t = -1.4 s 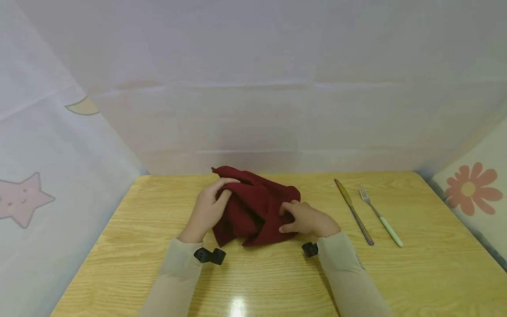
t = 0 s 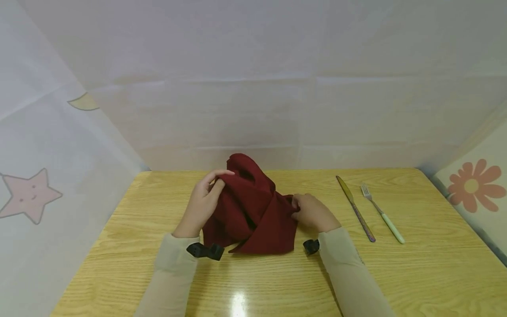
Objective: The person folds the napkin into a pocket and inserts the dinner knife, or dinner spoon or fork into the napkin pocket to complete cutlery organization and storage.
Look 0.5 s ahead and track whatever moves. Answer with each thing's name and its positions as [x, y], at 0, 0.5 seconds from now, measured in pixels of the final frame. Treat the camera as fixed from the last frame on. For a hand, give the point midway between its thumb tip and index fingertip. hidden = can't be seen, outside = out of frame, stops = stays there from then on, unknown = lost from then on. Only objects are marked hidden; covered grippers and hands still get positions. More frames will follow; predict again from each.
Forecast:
dark red cloth napkin: [250, 210] [261, 188]
left hand: [223, 175] [202, 165]
right hand: [288, 212] [310, 178]

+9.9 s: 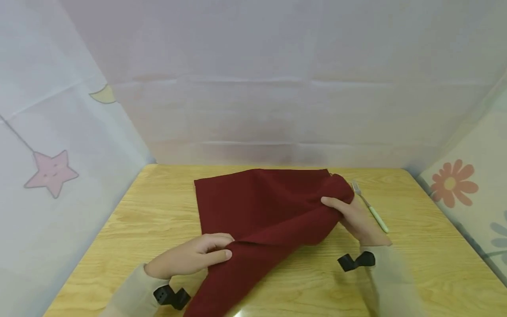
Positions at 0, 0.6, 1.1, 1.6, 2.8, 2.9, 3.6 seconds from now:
dark red cloth napkin: [260, 222] [262, 227] [259, 230] [263, 238] [261, 230] stops
left hand: [226, 258] [203, 226] [205, 248] unknown
right hand: [314, 195] [334, 214] [346, 234] [324, 229] [310, 171] [311, 170] [306, 168]

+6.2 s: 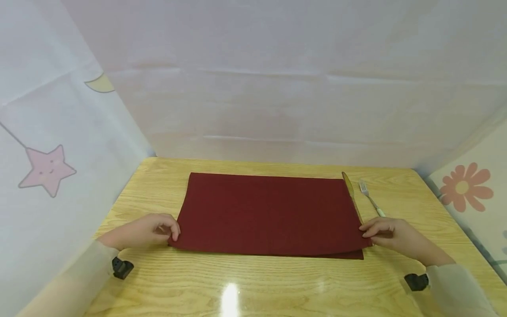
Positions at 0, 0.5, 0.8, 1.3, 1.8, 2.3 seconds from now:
dark red cloth napkin: [268, 214] [268, 215] [269, 216] [267, 216] [250, 213] [249, 211]
left hand: [167, 238] [167, 238] [166, 237] [181, 235] unknown
right hand: [360, 238] [359, 246] [359, 248] [349, 232] [324, 226] [327, 191]

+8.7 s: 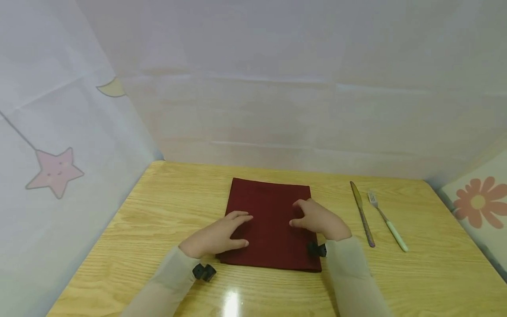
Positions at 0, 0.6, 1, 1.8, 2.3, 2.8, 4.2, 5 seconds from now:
left hand: [243, 230] [244, 241] [249, 249] [244, 217] [246, 224] [244, 233] [243, 248] [240, 247]
right hand: [286, 215] [269, 228] [273, 223] [285, 214] [275, 236] [275, 227] [277, 217] [296, 219]

